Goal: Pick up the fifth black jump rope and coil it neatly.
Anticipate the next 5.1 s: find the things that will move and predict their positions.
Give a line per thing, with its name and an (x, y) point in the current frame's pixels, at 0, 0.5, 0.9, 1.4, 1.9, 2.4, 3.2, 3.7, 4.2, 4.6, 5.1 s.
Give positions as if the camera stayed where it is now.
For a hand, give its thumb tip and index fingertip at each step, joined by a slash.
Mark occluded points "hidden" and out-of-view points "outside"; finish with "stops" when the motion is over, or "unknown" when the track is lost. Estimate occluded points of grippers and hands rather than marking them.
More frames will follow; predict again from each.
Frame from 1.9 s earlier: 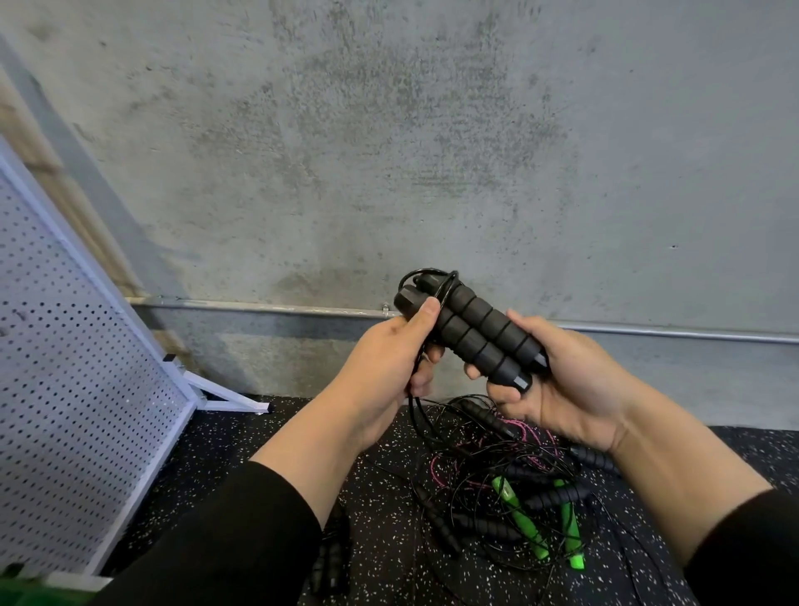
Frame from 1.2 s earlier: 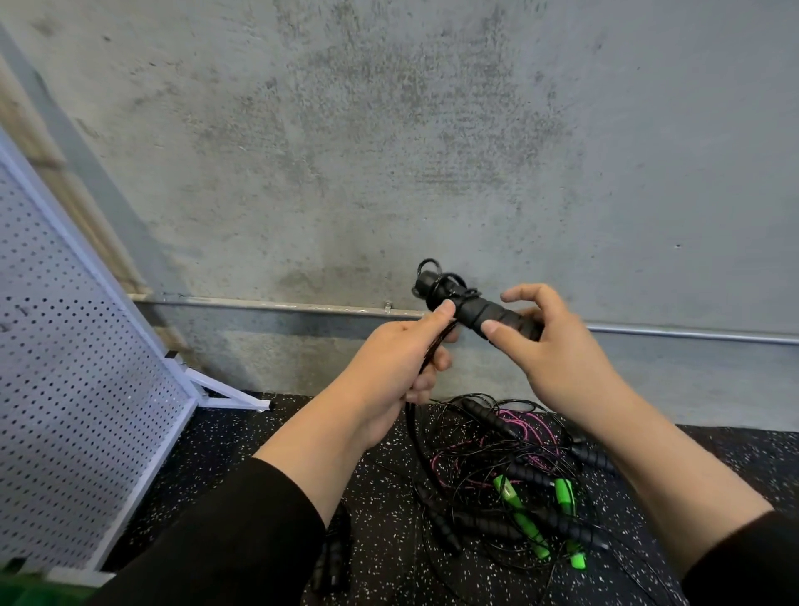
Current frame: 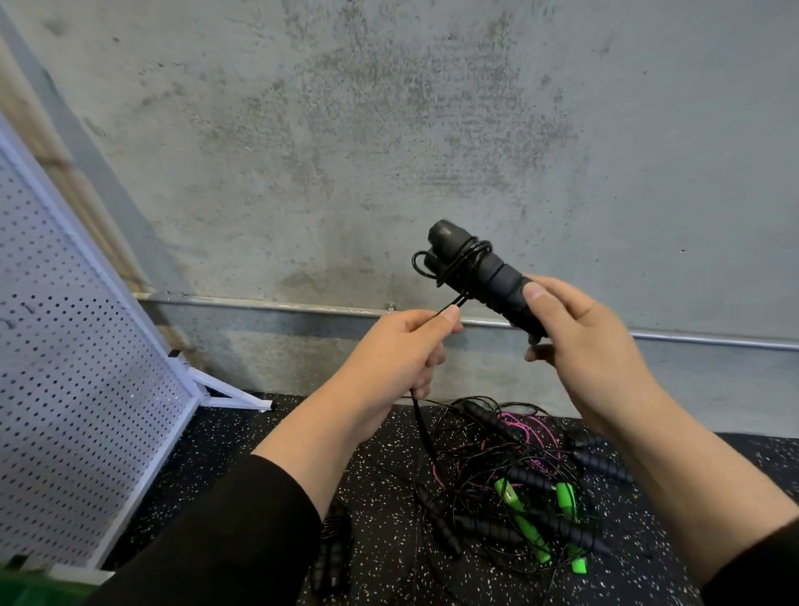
black jump rope with foam handles: (481, 277) (447, 310) (456, 310) (482, 301) (449, 312) (477, 295) (467, 333) (497, 291) (442, 320) (456, 314) (452, 324)
left hand: (453, 309)/(463, 330) (442, 302)/(435, 326) (452, 302)/(441, 333) (443, 298)/(457, 331) (433, 302)/(416, 332) (436, 305)/(448, 329) (443, 307)/(436, 339) (440, 298)/(463, 335) (453, 313)/(444, 346) (459, 314)/(455, 346) (446, 305)/(450, 336)
right hand: (527, 289)/(505, 290) (470, 316)/(471, 307) (501, 300)/(449, 329) (505, 325)/(502, 294) (457, 359)/(474, 315) (512, 299)/(483, 308) (514, 303)/(488, 321) (523, 296)/(486, 311) (443, 371)/(457, 312) (466, 352)/(469, 327) (485, 320)/(452, 336)

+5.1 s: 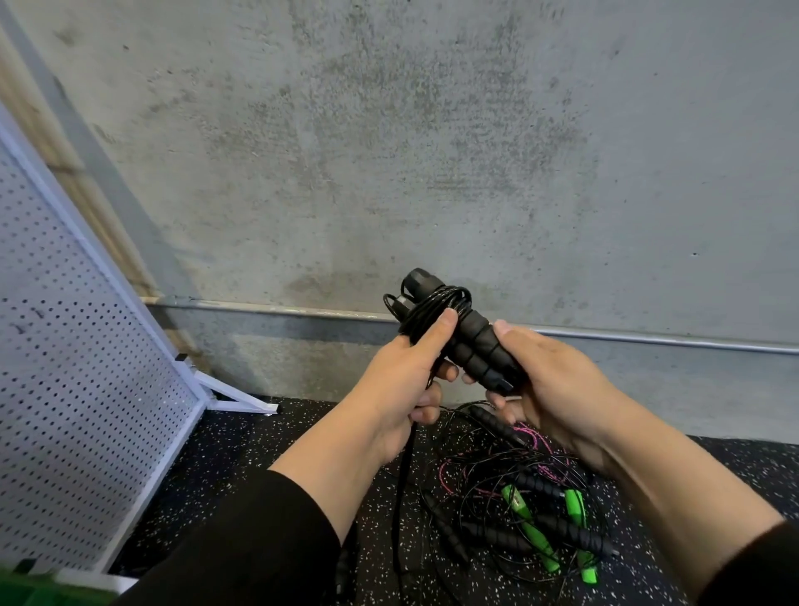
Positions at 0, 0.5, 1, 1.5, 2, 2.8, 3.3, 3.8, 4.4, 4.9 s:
right hand: (493, 326)/(459, 342) (457, 367)/(470, 303) (499, 324)/(462, 350) (470, 351)/(479, 310) (467, 360)/(474, 339) (466, 341)/(475, 317) (463, 364)/(465, 331) (468, 366)/(465, 347) (502, 315)/(465, 350) (456, 366)/(468, 319)

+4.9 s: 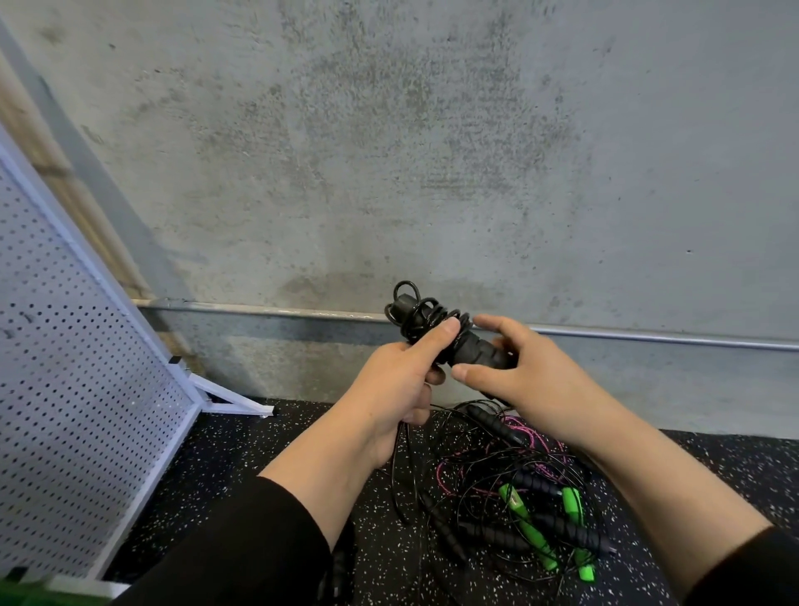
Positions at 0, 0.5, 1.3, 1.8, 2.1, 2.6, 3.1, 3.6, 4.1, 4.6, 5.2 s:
black jump rope with foam handles: (452, 337) (461, 332) (468, 329) (498, 337) (499, 332) (490, 333) (488, 332) (485, 333) (487, 342) (476, 359) (472, 368)
left hand: (456, 320)/(458, 356) (452, 328)/(435, 359) (432, 357)/(441, 364) (429, 321)/(432, 357) (447, 325)/(469, 298) (411, 291)/(434, 280) (415, 296)/(406, 276) (427, 308)/(425, 291) (432, 309)/(440, 293) (424, 330)/(435, 324) (425, 336)/(440, 330)
right hand: (450, 366)/(462, 319) (457, 372)/(476, 326) (470, 363)/(477, 296) (474, 327)/(487, 302) (482, 307)/(485, 298) (475, 309)/(474, 301) (477, 308)/(470, 307) (478, 309)/(466, 311) (475, 317)/(464, 320) (454, 345)/(452, 330) (447, 360)/(448, 342)

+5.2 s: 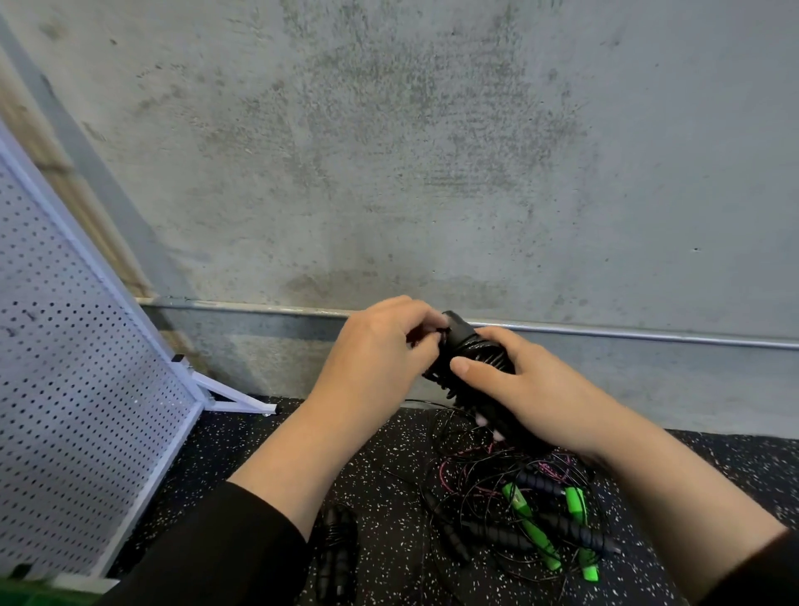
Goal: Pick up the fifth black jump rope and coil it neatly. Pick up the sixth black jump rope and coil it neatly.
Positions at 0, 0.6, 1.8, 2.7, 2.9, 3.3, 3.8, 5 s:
black jump rope with foam handles: (477, 367) (461, 364) (307, 521) (318, 540) (334, 539) (309, 515) stops
black jump rope with foam handles: (499, 430) (499, 430) (499, 430) (499, 430) (499, 430) (499, 430) (499, 430) (569, 412)
left hand: (431, 335)/(446, 329) (403, 317)/(425, 347) (286, 488)/(290, 485) (317, 504)/(312, 513) (329, 489)/(321, 491) (416, 461)/(413, 464) (476, 469)/(470, 474) (511, 378)/(491, 351)
right hand: (452, 359)/(454, 342) (451, 327)/(438, 338) (301, 507)/(310, 500) (319, 514)/(321, 517) (339, 501)/(346, 497) (428, 494)/(435, 482) (514, 497)/(503, 490) (521, 321)/(509, 324)

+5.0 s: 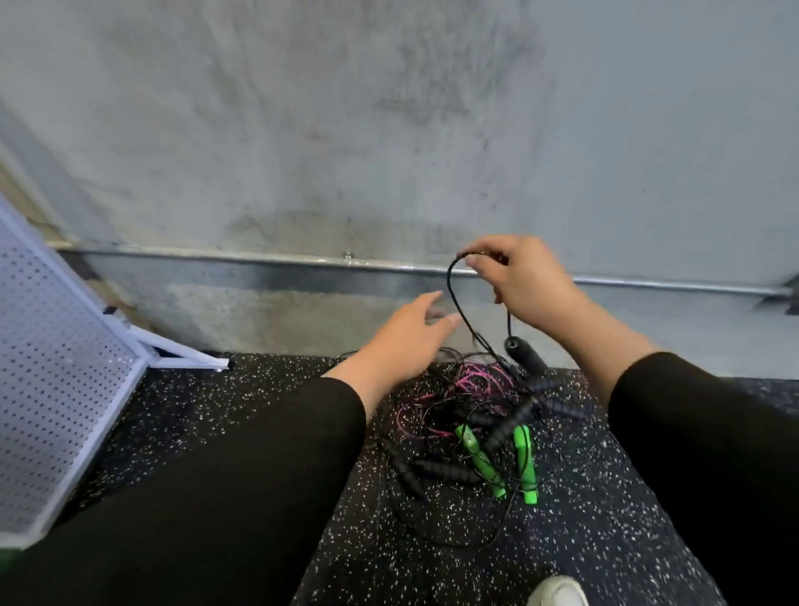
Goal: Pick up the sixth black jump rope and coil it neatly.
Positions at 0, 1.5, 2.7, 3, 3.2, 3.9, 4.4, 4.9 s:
black jump rope with foam handles: (514, 350) (510, 358) (410, 352) (417, 319) (424, 310) (427, 321) (424, 317) (438, 293)
left hand: (458, 314)/(441, 290) (483, 205)/(496, 235) (395, 242)/(419, 259) (367, 207)/(393, 213) (378, 249)/(396, 233) (407, 294)/(397, 318) (408, 265)/(410, 289) (350, 223)/(380, 252)
right hand: (468, 256)/(457, 260) (494, 301)/(496, 283) (417, 282)/(418, 271) (385, 319)/(394, 307) (407, 289)/(413, 292) (444, 294)/(435, 297) (401, 316)/(405, 318) (437, 305)/(409, 296)

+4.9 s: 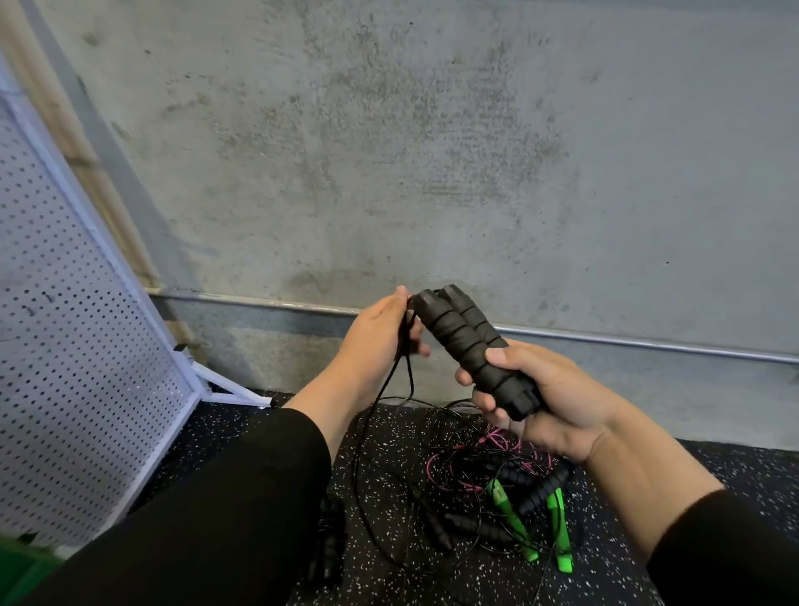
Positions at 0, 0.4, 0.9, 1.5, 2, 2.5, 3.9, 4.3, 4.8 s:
black jump rope with foam handles: (477, 350) (521, 325) (496, 334) (482, 353) (490, 326) (452, 341) (500, 360) (505, 338) (457, 345)
left hand: (405, 289)/(430, 315) (472, 316)/(493, 329) (482, 306)/(484, 348) (471, 325)/(465, 345) (462, 321)/(464, 346) (446, 302)/(442, 344) (473, 314)/(469, 336) (464, 315)/(469, 358) (460, 308)/(456, 353)
right hand: (484, 367)/(456, 354) (525, 335)/(507, 328) (506, 369)/(486, 318) (485, 343)/(480, 358) (492, 353)/(490, 314) (463, 378)/(451, 316) (493, 322)/(460, 358) (501, 325)/(500, 323) (449, 364)/(452, 316)

